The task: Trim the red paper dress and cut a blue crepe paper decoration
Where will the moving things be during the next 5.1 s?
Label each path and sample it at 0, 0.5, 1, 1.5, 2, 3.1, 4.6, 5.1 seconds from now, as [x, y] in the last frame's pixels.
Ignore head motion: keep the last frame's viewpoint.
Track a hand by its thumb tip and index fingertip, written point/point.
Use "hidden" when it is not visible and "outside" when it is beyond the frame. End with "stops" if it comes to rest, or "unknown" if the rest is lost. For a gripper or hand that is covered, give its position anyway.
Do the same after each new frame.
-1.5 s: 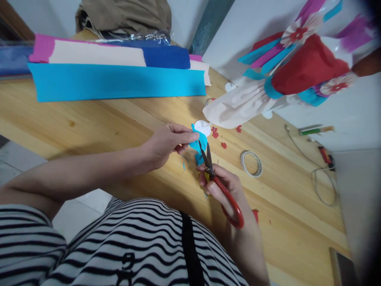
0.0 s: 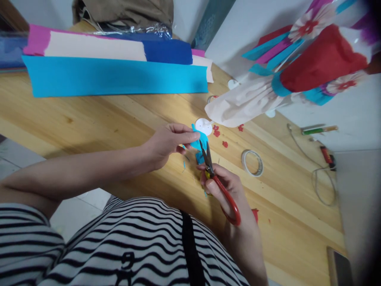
left hand: [200, 137]/[197, 141] [197, 135]/[194, 138] [198, 131]/[192, 134] [200, 134]/[193, 137] [201, 139]/[194, 139] stops

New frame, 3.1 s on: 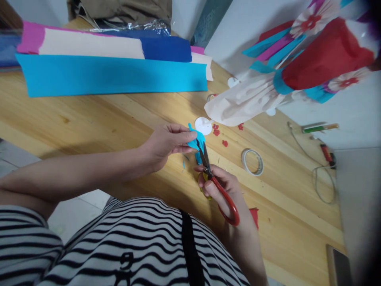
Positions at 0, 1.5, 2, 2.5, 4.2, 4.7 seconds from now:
red and yellow handled scissors: [211, 177] [211, 178] [211, 179] [212, 185] [219, 179] [220, 178]
small blue crepe paper cutout: [198, 140] [197, 143] [197, 143] [195, 138] [198, 171] [197, 177]
left hand: [205, 138]/[194, 138] [200, 138]/[194, 140] [198, 138]/[194, 141] [198, 132]/[191, 137] [201, 175]/[193, 180] [208, 168]/[200, 176]
right hand: [204, 182]/[193, 174] [204, 183]/[192, 178] [201, 182]/[193, 180] [199, 196]/[197, 185] [193, 179]/[205, 166] [195, 176]/[203, 165]

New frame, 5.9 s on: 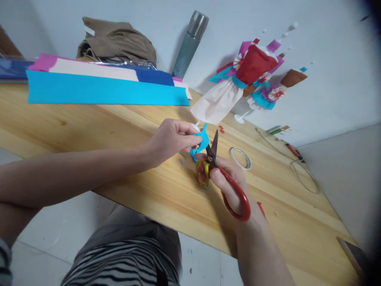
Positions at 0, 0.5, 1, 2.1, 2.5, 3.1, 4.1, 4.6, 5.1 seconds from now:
small blue crepe paper cutout: [201, 141] [201, 143] [200, 144] [199, 146] stops
right hand: [209, 169]/[193, 160] [204, 171]/[192, 160] [203, 171]/[191, 162] [196, 169]/[190, 165] [196, 168]/[191, 167] [200, 169]/[192, 168] [197, 172]/[193, 172] [197, 171]/[195, 173] [198, 170]/[197, 175]

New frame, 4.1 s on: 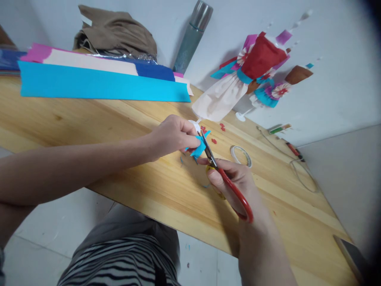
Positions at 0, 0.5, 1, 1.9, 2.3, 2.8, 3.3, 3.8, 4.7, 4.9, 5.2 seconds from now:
left hand: [196, 146]/[192, 151] [197, 145]/[195, 151] [199, 145]/[197, 152] [202, 138]/[201, 145] [200, 142]/[198, 149] [202, 146]/[201, 153] [203, 146]/[202, 153] [203, 143]/[205, 151] [198, 145]/[197, 152] stops
right hand: [198, 170]/[194, 171] [198, 170]/[196, 171] [199, 169]/[197, 173] [204, 167]/[197, 166] [204, 167]/[195, 165] [204, 168]/[195, 167] [205, 168]/[195, 168] [205, 167]/[195, 165] [205, 173]/[195, 172] [200, 172]/[199, 176] [198, 171]/[204, 180]

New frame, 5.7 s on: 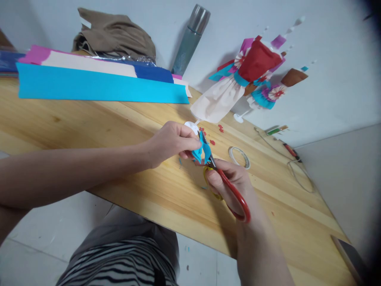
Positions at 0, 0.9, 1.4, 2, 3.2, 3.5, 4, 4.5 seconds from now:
red and yellow handled scissors: [215, 168] [215, 168] [214, 167] [214, 166] [205, 175] stops
left hand: [199, 147]/[199, 154] [201, 148]/[201, 155] [200, 146]/[200, 154] [198, 146]/[197, 153] [199, 153]/[197, 159] [202, 158]/[199, 162] [208, 155]/[197, 158] [199, 150]/[195, 157]
right hand: [201, 172]/[197, 177] [203, 170]/[194, 173] [205, 170]/[196, 173] [206, 170]/[196, 169] [198, 160]/[199, 156] [201, 158]/[206, 164] [202, 157]/[207, 163] [229, 148]/[212, 164]

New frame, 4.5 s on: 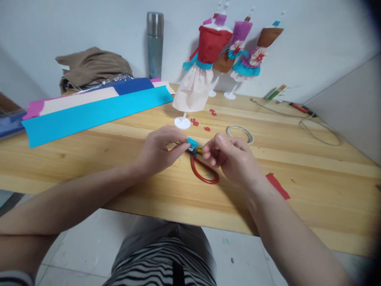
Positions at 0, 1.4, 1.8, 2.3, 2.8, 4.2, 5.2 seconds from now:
small blue crepe paper cutout: [192, 145] [194, 144] [196, 142] [192, 142] [195, 143] [188, 148] [161, 123]
left hand: [188, 144]/[186, 150] [190, 143]/[186, 154] [191, 123]/[186, 147] [192, 151]/[190, 157] [193, 132]/[187, 149] [192, 160]/[179, 163] [168, 119]/[164, 124]
right hand: [206, 134]/[203, 152] [191, 142]/[200, 155] [198, 140]/[201, 153] [189, 144]/[199, 155] [192, 143]/[199, 151] [183, 154]/[195, 159] [203, 162]/[196, 153]

